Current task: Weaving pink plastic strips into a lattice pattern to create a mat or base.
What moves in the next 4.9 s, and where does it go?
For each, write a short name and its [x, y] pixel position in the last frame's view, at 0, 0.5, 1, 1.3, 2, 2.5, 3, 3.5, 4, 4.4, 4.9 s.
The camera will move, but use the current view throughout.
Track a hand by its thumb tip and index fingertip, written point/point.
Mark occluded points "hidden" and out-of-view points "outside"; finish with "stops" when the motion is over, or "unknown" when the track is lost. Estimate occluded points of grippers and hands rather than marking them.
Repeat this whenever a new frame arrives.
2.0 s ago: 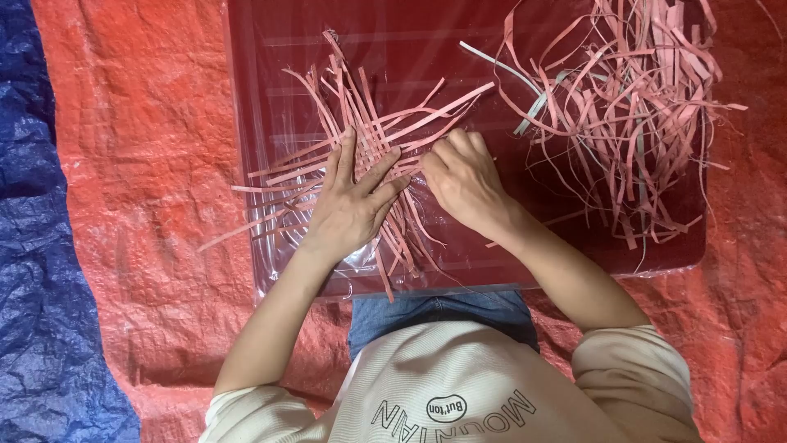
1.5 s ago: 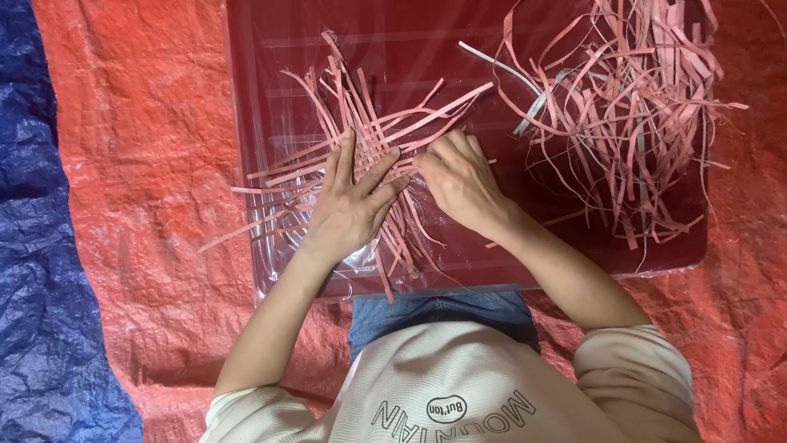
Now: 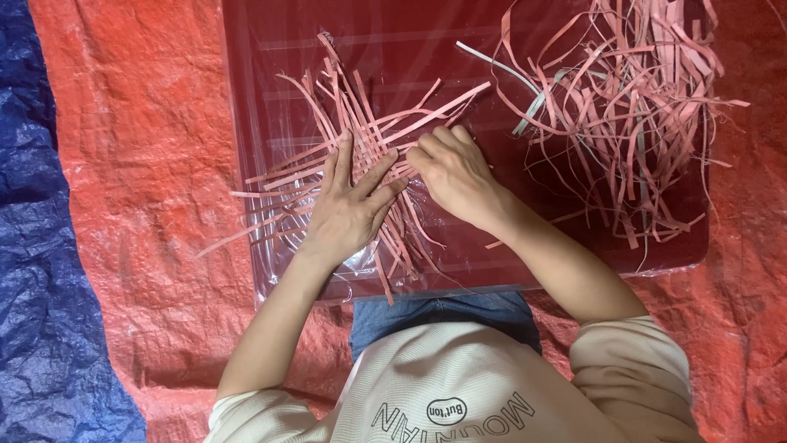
right hand: [426, 162]/[421, 163] [432, 162]/[415, 153] [430, 161]/[401, 146] [427, 166]/[411, 160] [423, 162]/[416, 161] [421, 170]/[420, 167] [411, 201]/[414, 165] [407, 204]/[398, 148] [410, 201]/[395, 152] [408, 206]/[385, 150] [405, 207]/[383, 157]

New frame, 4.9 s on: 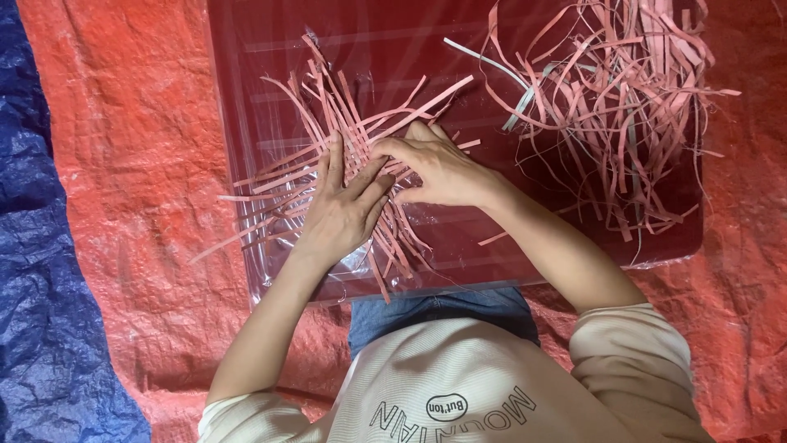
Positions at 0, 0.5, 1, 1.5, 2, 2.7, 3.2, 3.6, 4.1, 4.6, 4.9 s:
left hand: [389, 200]/[390, 176] [386, 200]/[386, 177] [363, 197]/[387, 175] [349, 210]/[358, 182] [358, 222]/[367, 195] [353, 206]/[374, 191] [345, 199]/[366, 185] [361, 209]/[365, 188] [356, 209]/[365, 192] [354, 223]/[361, 202] [357, 217]/[358, 198]
right hand: [399, 206]/[375, 157] [403, 201]/[392, 177] [405, 217]/[394, 188] [412, 243]/[389, 185] [415, 240]/[389, 187] [403, 201]/[391, 180] [395, 208]/[396, 179] [397, 184]/[395, 181] [391, 202]/[380, 196] [399, 195]/[386, 198] [386, 200]/[387, 193]

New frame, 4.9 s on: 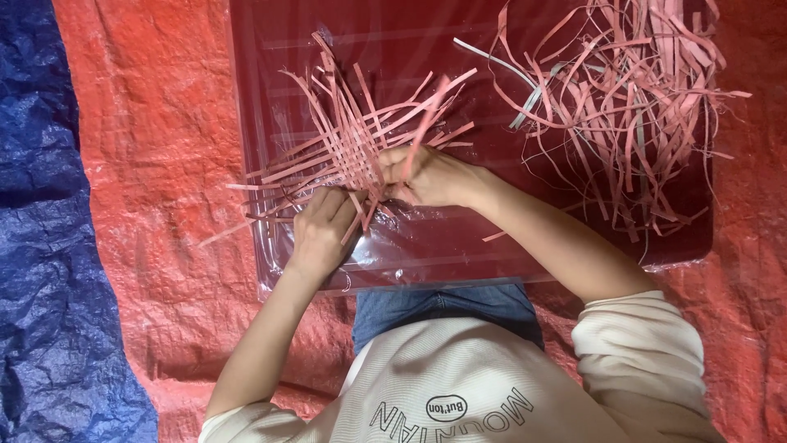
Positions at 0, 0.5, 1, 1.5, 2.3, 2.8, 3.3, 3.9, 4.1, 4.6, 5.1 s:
left hand: [360, 211]/[361, 192] [359, 185]/[353, 185] [367, 189]/[355, 190] [356, 178]/[349, 175] [374, 186]/[368, 167] [369, 177]/[369, 165] [367, 173]/[369, 168] [380, 183]/[378, 169] [382, 185]/[367, 169] [392, 182]/[386, 159] [382, 182]/[374, 181]
right hand: [389, 196]/[391, 189] [373, 192]/[393, 173] [375, 186]/[392, 179] [373, 195]/[412, 167] [372, 186]/[398, 179] [372, 188]/[382, 175] [371, 185]/[382, 165] [369, 182]/[381, 173] [366, 180]/[372, 158] [365, 169]/[368, 148] [392, 186]/[394, 169]

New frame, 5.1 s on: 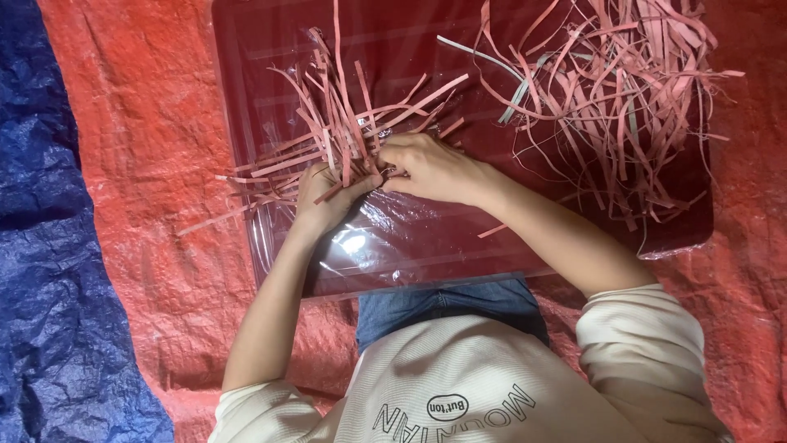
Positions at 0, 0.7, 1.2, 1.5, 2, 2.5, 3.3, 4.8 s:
right hand: [384, 187]/[385, 171] [388, 173]/[389, 171] [396, 165]/[391, 149] [395, 158]/[386, 136] [392, 174]/[376, 146] [391, 173]/[372, 143] [386, 179]/[375, 158] [454, 135]/[444, 134]

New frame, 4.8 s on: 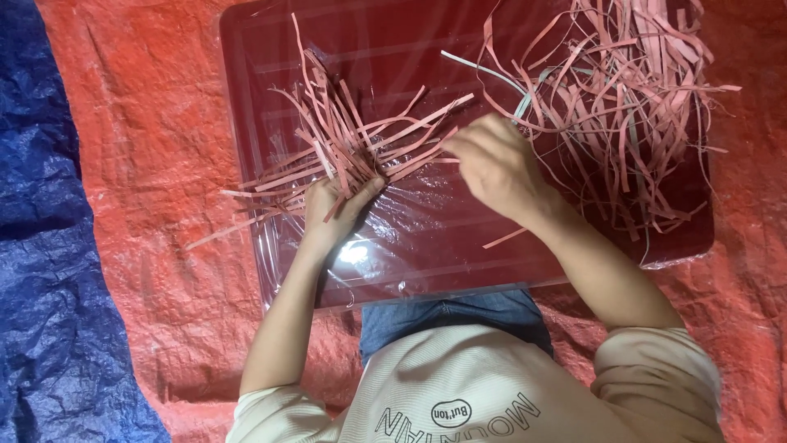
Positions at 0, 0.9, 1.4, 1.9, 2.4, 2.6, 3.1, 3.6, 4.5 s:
left hand: [381, 182]/[366, 201] [383, 181]/[372, 187] [380, 182]/[368, 191] [381, 183]/[369, 196] [381, 184]/[369, 197] [382, 184]/[368, 197] [382, 184]/[371, 192] [381, 185]/[373, 191] [379, 186]/[370, 185]
right hand: [457, 144]/[447, 143] [450, 169]/[452, 172] [405, 187]/[398, 172] [422, 183]/[408, 171] [440, 254]/[408, 202] [418, 202]/[407, 176] [419, 185]/[402, 177] [413, 181]/[401, 172] [383, 184]/[379, 175]

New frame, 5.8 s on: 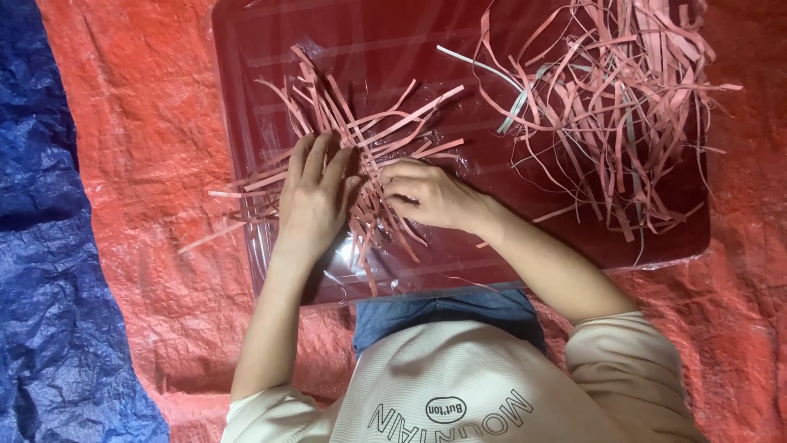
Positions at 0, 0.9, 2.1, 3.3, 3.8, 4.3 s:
left hand: [355, 176]/[343, 145] [367, 184]/[346, 148] [365, 182]/[359, 150] [380, 193]/[359, 147] stops
right hand: [391, 200]/[387, 194] [389, 186]/[381, 175] [370, 155]/[348, 138] [394, 171]/[391, 166] [385, 178]/[384, 171] [392, 173]/[392, 176]

